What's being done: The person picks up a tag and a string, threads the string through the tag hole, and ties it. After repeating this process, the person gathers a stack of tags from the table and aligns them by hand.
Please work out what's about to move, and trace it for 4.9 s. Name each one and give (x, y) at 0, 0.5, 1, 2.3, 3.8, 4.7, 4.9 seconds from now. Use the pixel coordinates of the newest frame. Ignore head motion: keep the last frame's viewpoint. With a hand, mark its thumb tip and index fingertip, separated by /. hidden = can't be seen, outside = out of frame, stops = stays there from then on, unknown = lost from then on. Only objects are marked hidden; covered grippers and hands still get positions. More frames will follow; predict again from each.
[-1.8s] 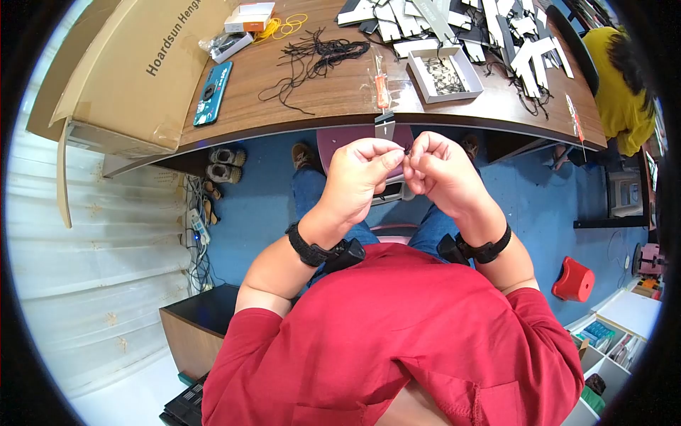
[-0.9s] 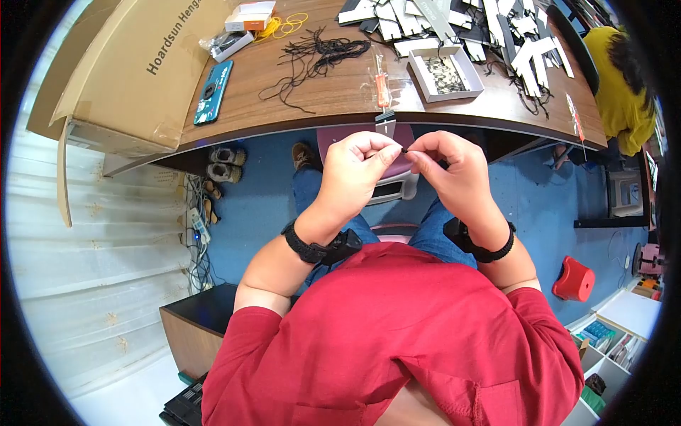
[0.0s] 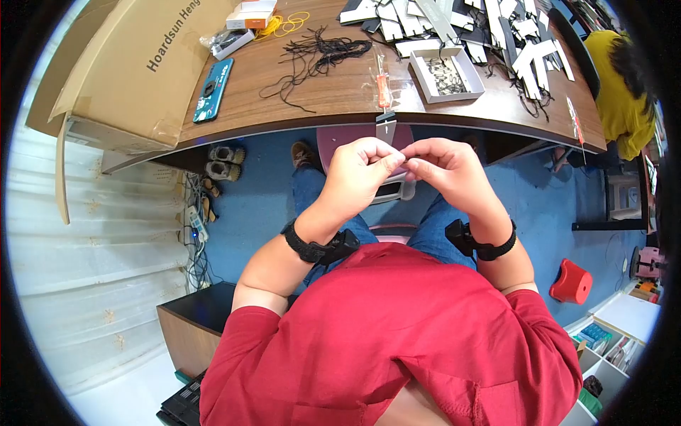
black string: (404, 161) (403, 149) (392, 151) (391, 159) (382, 144) (374, 166) (371, 162)
black and grey tag: (386, 131) (386, 131) (386, 131) (386, 131) hidden (380, 157) (389, 149)
left hand: (401, 156)/(401, 156) (379, 152)/(379, 153) (383, 143)/(393, 156) (388, 144)/(391, 142) (381, 155)/(383, 158) (367, 169)/(374, 176) (355, 165)/(359, 177)
right hand: (411, 162)/(403, 154) (427, 149)/(428, 149) (400, 155)/(402, 150) (390, 154)/(388, 160) (395, 140)/(393, 132) (396, 134)/(395, 139) (415, 128)/(412, 131)

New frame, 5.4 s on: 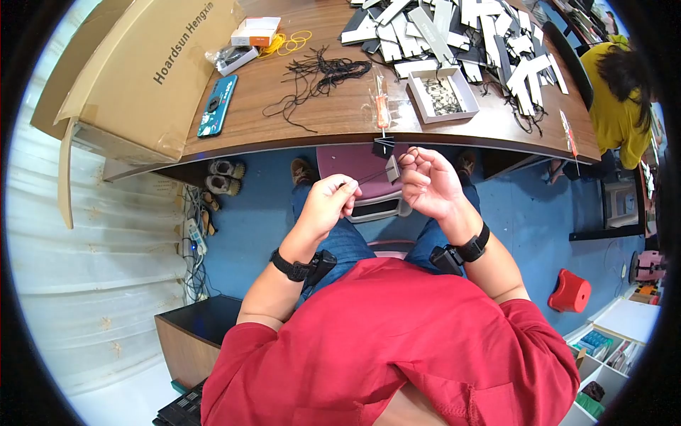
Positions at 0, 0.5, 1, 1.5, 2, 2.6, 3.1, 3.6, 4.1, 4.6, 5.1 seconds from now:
black string: (371, 178) (377, 182) (383, 186) (431, 158) hidden hidden hidden hidden hidden hidden hidden
black and grey tag: (393, 169) (390, 181) (386, 192) (391, 201) (397, 214) (471, 16) (475, 39) (469, 69) (479, 63) (482, 72) (481, 74)
bundle of black strings: (321, 73) (321, 73) (321, 73) (321, 73) (321, 73) (321, 73) (319, 70) (270, 84) (264, 84) stops
small white box of pins: (442, 95) (442, 95) (442, 95) (442, 95) (442, 95) (442, 95) (442, 95) (442, 95) (442, 95) (442, 95) (443, 78)
left hand: (355, 182)/(358, 193) (367, 193)/(379, 191) (366, 196)/(377, 187) (402, 201)/(405, 203) (412, 223)/(401, 226) (351, 129)/(341, 97) (356, 98)/(356, 65) (299, 107)/(286, 78) (290, 99)/(272, 77) (265, 91)/(239, 69) (361, 154)/(351, 115)
right hand: (421, 152)/(415, 151) (376, 200)/(372, 187) (390, 178)/(392, 178) (454, 121)/(459, 120) (410, 206)/(409, 196) (508, 25)/(521, 22) (492, 88)/(503, 74) (483, 92)/(481, 80) (480, 94)/(481, 78) (490, 93)/(503, 78) (468, 106)/(473, 99)

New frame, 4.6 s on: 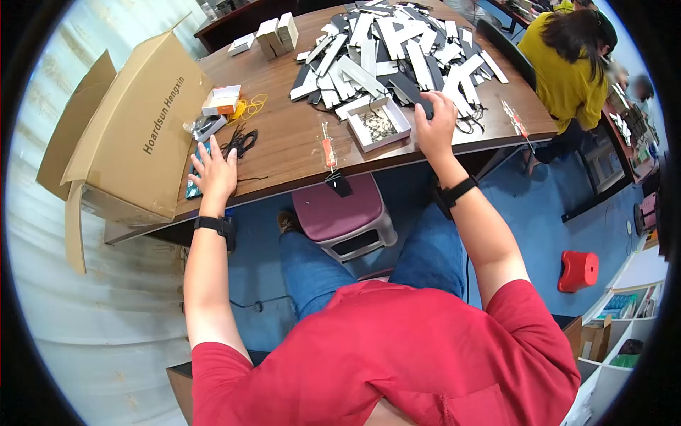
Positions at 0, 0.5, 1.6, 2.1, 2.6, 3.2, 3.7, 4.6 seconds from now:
small white box of pins: (378, 124) (373, 110) (272, 124) stops
pink plastic seat: hidden hidden hidden (370, 287) (389, 282) (395, 263) (400, 256) (400, 256)
left hand: (234, 153)/(211, 137) (315, 191)/(300, 161) (370, 238)/(361, 232) (268, 159)/(263, 171) (266, 158)/(263, 164) (257, 158)/(254, 174) (250, 155)/(250, 169) (408, 102)/(407, 92)
right hand: (416, 109)/(426, 92) (395, 127)/(398, 120) (472, 147)/(474, 140) (383, 293)/(389, 293) (405, 273)/(408, 270) (392, 257)/(385, 249) (479, 205)/(472, 185) (433, 97)/(434, 92)

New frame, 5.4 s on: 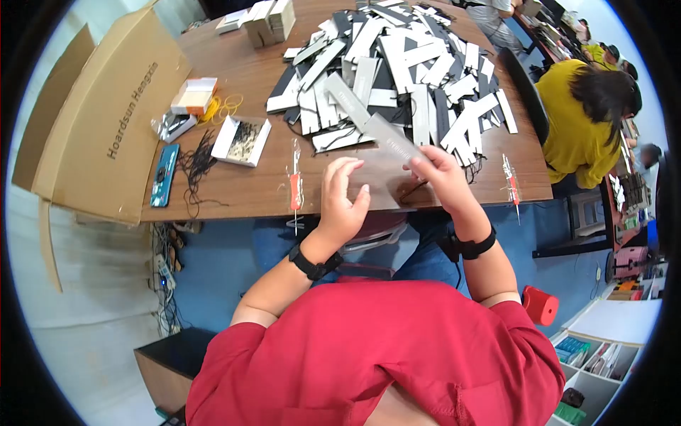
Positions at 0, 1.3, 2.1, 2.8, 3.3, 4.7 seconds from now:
white and black tag: hidden hidden (460, 128) (464, 121) (468, 119) (400, 161)
left hand: (363, 188)/(359, 162) (374, 190)/(375, 183) (376, 193)/(374, 185) (373, 195)/(380, 185) (374, 195)/(379, 186) (382, 194)/(383, 182)
right hand: (411, 164)/(410, 161) (429, 184)/(433, 179) (400, 193)/(401, 178) (447, 141)/(470, 129) (490, 134)/(491, 121) (416, 174)/(410, 159)

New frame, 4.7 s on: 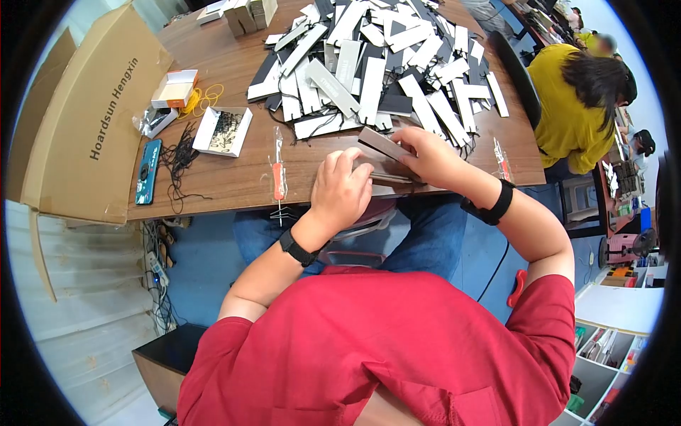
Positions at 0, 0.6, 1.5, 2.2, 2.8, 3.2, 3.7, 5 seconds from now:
stack of grey tags: (383, 178) (376, 170) (388, 167) (386, 165) (385, 160) (383, 165) (383, 167) (377, 171)
long white tag: (421, 104) (421, 104) (417, 109) (386, 148) hidden hidden hidden hidden
long pale grey tag: (371, 91) (371, 91) (371, 91) (371, 91) (371, 91) (395, 74) (378, 153) hidden
left hand: (368, 181)/(368, 169) (370, 172)/(374, 146) (367, 168)/(369, 159) (363, 166)/(374, 143) (362, 161)/(369, 151) (357, 165)/(361, 159) (357, 178)/(361, 168) (350, 175)/(360, 160)
right hand: (403, 159)/(396, 144) (384, 173)/(380, 159) (429, 127)/(436, 119) (396, 160)/(399, 152) (371, 99)/(388, 98) (399, 83)/(401, 81) (390, 155)/(385, 146) (356, 113)/(369, 102)

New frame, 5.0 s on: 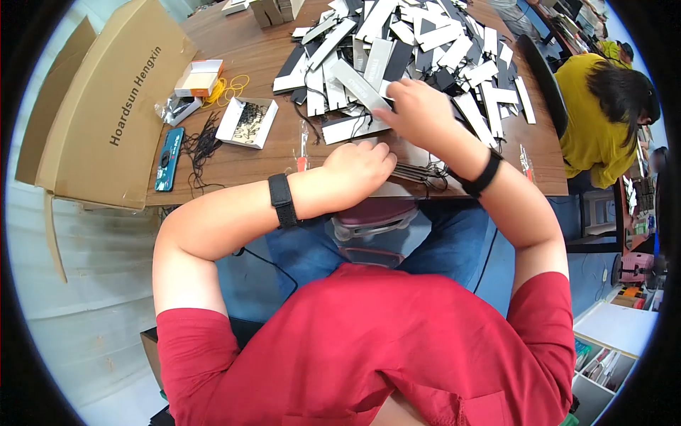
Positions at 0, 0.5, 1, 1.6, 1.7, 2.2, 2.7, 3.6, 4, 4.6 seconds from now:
stack of grey tags: (402, 171) (393, 187) (390, 183) (391, 184) (391, 185) (393, 182) (390, 182) (392, 180) (393, 179) (397, 183)
grey printed tag: (360, 87) (385, 148) hidden hidden hidden hidden hidden hidden hidden hidden
white tag with string: (354, 128) (354, 128) (350, 131) (467, 34) (407, 70) hidden hidden hidden hidden hidden
grey printed tag: (377, 64) (377, 64) (377, 64) (377, 64) (377, 64) (377, 64) (387, 110) hidden hidden hidden
pale grey tag: hidden (348, 89) (348, 89) (348, 89) (348, 89) (348, 89) (348, 89) (357, 107) (368, 146) hidden
left hand: (374, 174)/(385, 159) (370, 183)/(377, 173) (363, 181)/(376, 167) (364, 182)/(377, 168) (366, 180)/(380, 166) (368, 177)/(380, 164) (363, 179)/(379, 161) (364, 177)/(378, 162) (366, 177)/(377, 161) (366, 180)/(383, 164)
right hand: (383, 111)/(397, 101) (411, 158)/(416, 149) (389, 131)/(389, 116) (495, 59)/(482, 58) (451, 92)/(448, 92) (386, 82)/(404, 83) (391, 105)/(396, 101) (383, 107)/(388, 96) (394, 151)/(398, 141) (412, 114)/(415, 111)

